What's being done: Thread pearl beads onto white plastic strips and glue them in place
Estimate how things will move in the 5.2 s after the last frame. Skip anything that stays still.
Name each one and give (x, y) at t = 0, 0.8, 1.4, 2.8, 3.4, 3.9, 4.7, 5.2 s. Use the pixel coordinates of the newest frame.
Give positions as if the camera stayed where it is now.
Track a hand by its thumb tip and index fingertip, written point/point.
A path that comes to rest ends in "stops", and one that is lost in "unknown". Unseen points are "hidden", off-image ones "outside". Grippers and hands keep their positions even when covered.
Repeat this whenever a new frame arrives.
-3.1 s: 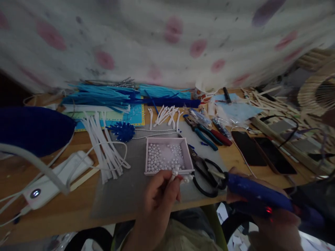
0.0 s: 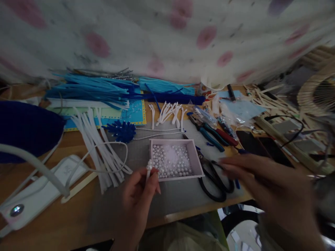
folded white strip with pearl tips: (149, 174) (143, 168) (159, 171) (158, 170) (158, 171) stops
small pearl bead: hidden hidden hidden (178, 156) (177, 157) (178, 160) (179, 159) (181, 165)
left hand: (158, 170)/(156, 175) (151, 162)/(152, 168) (166, 166)/(168, 176) (168, 163)/(170, 179) (167, 165)/(168, 180) (166, 165)/(168, 179) (167, 165)/(168, 182) (168, 168)/(169, 184)
right hand: (211, 165)/(204, 164) (173, 155)/(174, 158) (177, 143)/(177, 150) (176, 149)/(178, 156) (176, 152)/(180, 157) (177, 154)/(181, 158) (181, 153)/(183, 156) (180, 158)/(183, 162)

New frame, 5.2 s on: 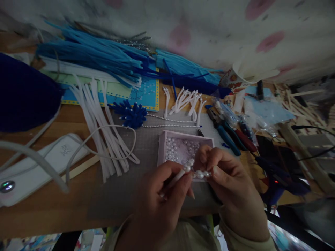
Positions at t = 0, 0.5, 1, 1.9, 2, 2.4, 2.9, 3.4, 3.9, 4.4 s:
folded white strip with pearl tips: (178, 178) (178, 177) (177, 179) (212, 248) outside outside (199, 239) (208, 240) outside outside
short blue pipe cleaner piece: hidden hidden hidden hidden hidden hidden (274, 210) (253, 189) outside outside
left hand: (190, 173)/(189, 192) (190, 173)/(188, 192) (197, 172)/(191, 185) outside/(222, 231) outside/(226, 237) outside/(219, 233) (235, 242)/(205, 219) (242, 246)/(213, 223) outside unknown
right hand: (212, 167)/(211, 171) (212, 168)/(210, 170) (251, 176)/(238, 193) outside outside (289, 239)/(259, 225) (324, 231)/(302, 231) (258, 196)/(249, 193) outside outside

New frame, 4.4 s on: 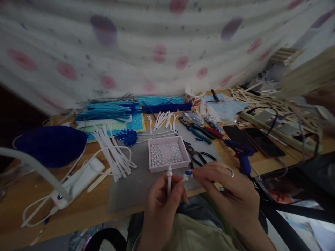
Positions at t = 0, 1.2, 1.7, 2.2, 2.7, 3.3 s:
folded white strip with pearl tips: (170, 185) (169, 200) (167, 199) (166, 196) (161, 190) (162, 189)
short blue pipe cleaner piece: (189, 173) (188, 178) (189, 174) (197, 146) (224, 147) (214, 144)
left hand: (186, 178)/(183, 184) (178, 183)/(178, 184) (177, 182)/(176, 183) (174, 177)/(173, 180) (167, 169)/(166, 173) (169, 170)/(167, 172)
right hand: (198, 175)/(192, 177) (198, 176)/(191, 179) (198, 174)/(190, 177) (200, 150)/(203, 149) (226, 151)/(224, 152) (216, 144)/(225, 147)

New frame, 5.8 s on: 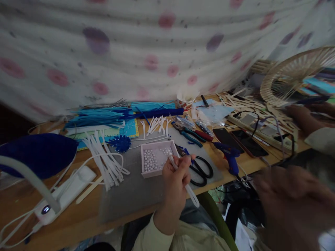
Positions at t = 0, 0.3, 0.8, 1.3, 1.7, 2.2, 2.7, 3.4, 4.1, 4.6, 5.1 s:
folded white strip with pearl tips: (183, 181) (184, 182) (182, 179) (179, 183) (174, 178) (178, 181) (180, 184) (163, 183) (164, 181) (195, 137) (197, 131)
short blue pipe cleaner piece: (187, 153) (193, 158) (194, 160) (194, 164) (202, 176) (193, 147) (190, 154) (278, 136) hidden hidden hidden
left hand: (194, 155)/(178, 166) (201, 161)/(180, 170) (201, 163)/(181, 172) (197, 166)/(177, 172) (191, 174)/(185, 171) (193, 178)/(182, 181) (195, 179)/(193, 178) (171, 160)/(170, 173) (176, 160)/(177, 172) (216, 141)/(211, 135) (210, 132)/(208, 130)
right hand: (284, 165)/(274, 186) (201, 163)/(196, 165) (218, 157)/(217, 161) (197, 168)/(195, 169) (202, 174)/(207, 183) (196, 150)/(193, 155) (197, 159)/(196, 161) (264, 124)/(276, 146) (208, 139)/(213, 138) (216, 126)/(207, 128) (299, 127)/(298, 121)

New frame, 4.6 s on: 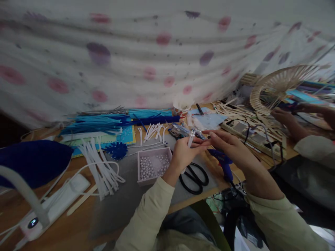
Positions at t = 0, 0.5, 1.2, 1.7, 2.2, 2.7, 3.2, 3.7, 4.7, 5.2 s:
folded white strip with pearl tips: (189, 144) (192, 138) (192, 134) (169, 165) (146, 164) (144, 174) (140, 176) (148, 139) (151, 130) (151, 130)
plain white strip: hidden hidden hidden hidden hidden hidden hidden hidden (95, 154) (105, 144)
left hand: (209, 148)/(204, 142) (204, 139)/(202, 137) (204, 134)/(201, 132) (176, 144)/(183, 148) (154, 150)/(169, 165) (156, 158)/(167, 181) (146, 151)/(156, 157) (143, 152)/(145, 147) (103, 165)/(98, 163) (109, 148)/(110, 148)
right hand: (208, 133)/(201, 135) (280, 135)/(280, 130) (251, 154)/(249, 150) (169, 177)/(166, 191) (170, 144)/(167, 140) (160, 143)/(156, 149) (189, 146)/(191, 143) (148, 142)/(152, 151) (188, 126)/(190, 132) (191, 148)/(189, 150)

